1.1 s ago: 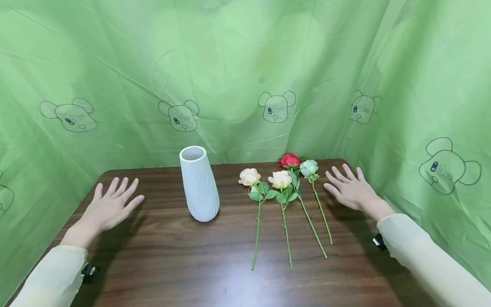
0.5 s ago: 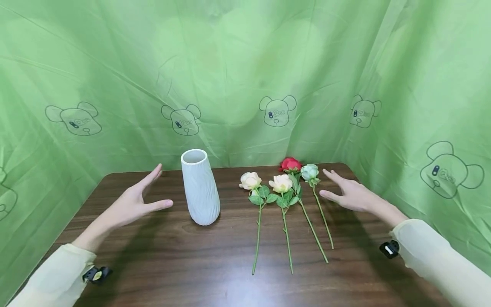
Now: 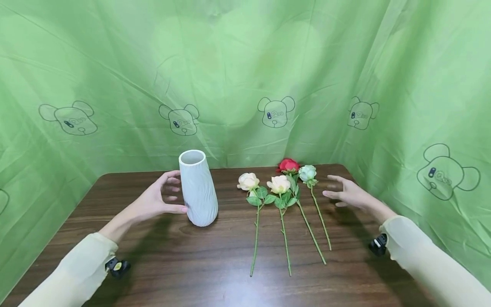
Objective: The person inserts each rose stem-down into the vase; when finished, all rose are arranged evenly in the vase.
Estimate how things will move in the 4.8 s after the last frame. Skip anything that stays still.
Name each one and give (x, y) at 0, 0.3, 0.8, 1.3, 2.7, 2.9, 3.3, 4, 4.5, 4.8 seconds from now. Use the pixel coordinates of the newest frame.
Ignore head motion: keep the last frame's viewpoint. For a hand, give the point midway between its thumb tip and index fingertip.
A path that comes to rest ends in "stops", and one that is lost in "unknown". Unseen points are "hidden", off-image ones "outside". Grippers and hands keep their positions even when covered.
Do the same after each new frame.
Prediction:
pale green rose: (308, 174) (308, 174) (308, 174) (308, 174) (315, 167) (318, 161) (318, 145) (313, 140) (333, 142) (334, 135)
left hand: (181, 191) (184, 193) (189, 195) stops
right hand: (326, 184) (324, 191) (317, 196) (316, 198) (322, 193) (323, 188) (318, 177) (298, 172) (297, 165) (294, 159)

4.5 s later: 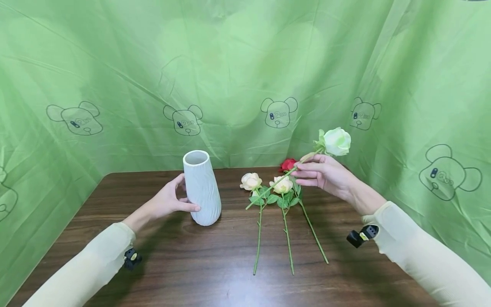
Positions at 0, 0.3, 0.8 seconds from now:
pale green rose: (335, 142) (336, 136) (337, 118)
right hand: (299, 165) (296, 159) (289, 140)

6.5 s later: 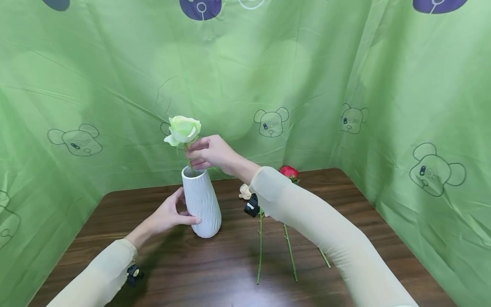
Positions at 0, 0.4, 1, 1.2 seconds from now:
pale green rose: (183, 131) (184, 132) (185, 162) (185, 162)
right hand: (184, 154) (185, 154) (191, 151) (196, 149)

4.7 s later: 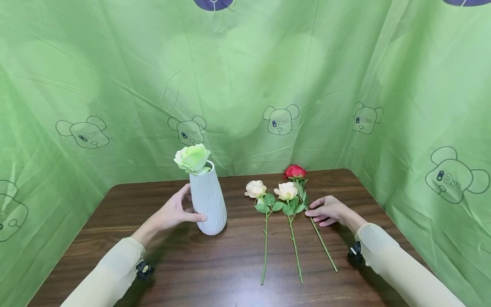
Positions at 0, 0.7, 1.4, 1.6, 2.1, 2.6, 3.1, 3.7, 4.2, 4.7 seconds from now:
red rose: (295, 172) (297, 172) (302, 172) (305, 171) (307, 149) (309, 129) (323, 120) (362, 114) (386, 118) (395, 138)
right hand: (308, 213) (308, 214) (310, 213) (314, 210) (314, 196) (306, 190) (302, 178) (303, 170) (298, 160) (297, 151)

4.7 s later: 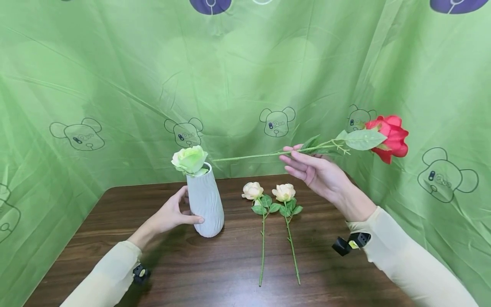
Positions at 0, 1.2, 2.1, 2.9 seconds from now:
red rose: (387, 139) (368, 131) (344, 120) (307, 83)
right hand: (293, 152) (273, 154) (254, 151) (240, 136)

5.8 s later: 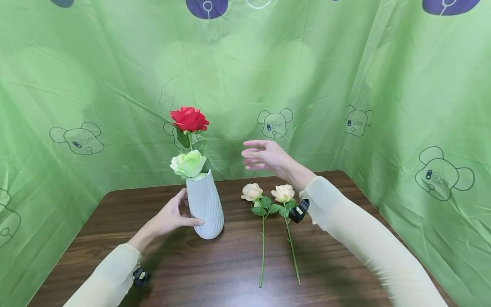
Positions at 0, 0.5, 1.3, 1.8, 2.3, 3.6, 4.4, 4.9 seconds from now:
right hand: (242, 149) (270, 164) (301, 193) (302, 211) (299, 222) (285, 229) (287, 232) (288, 231)

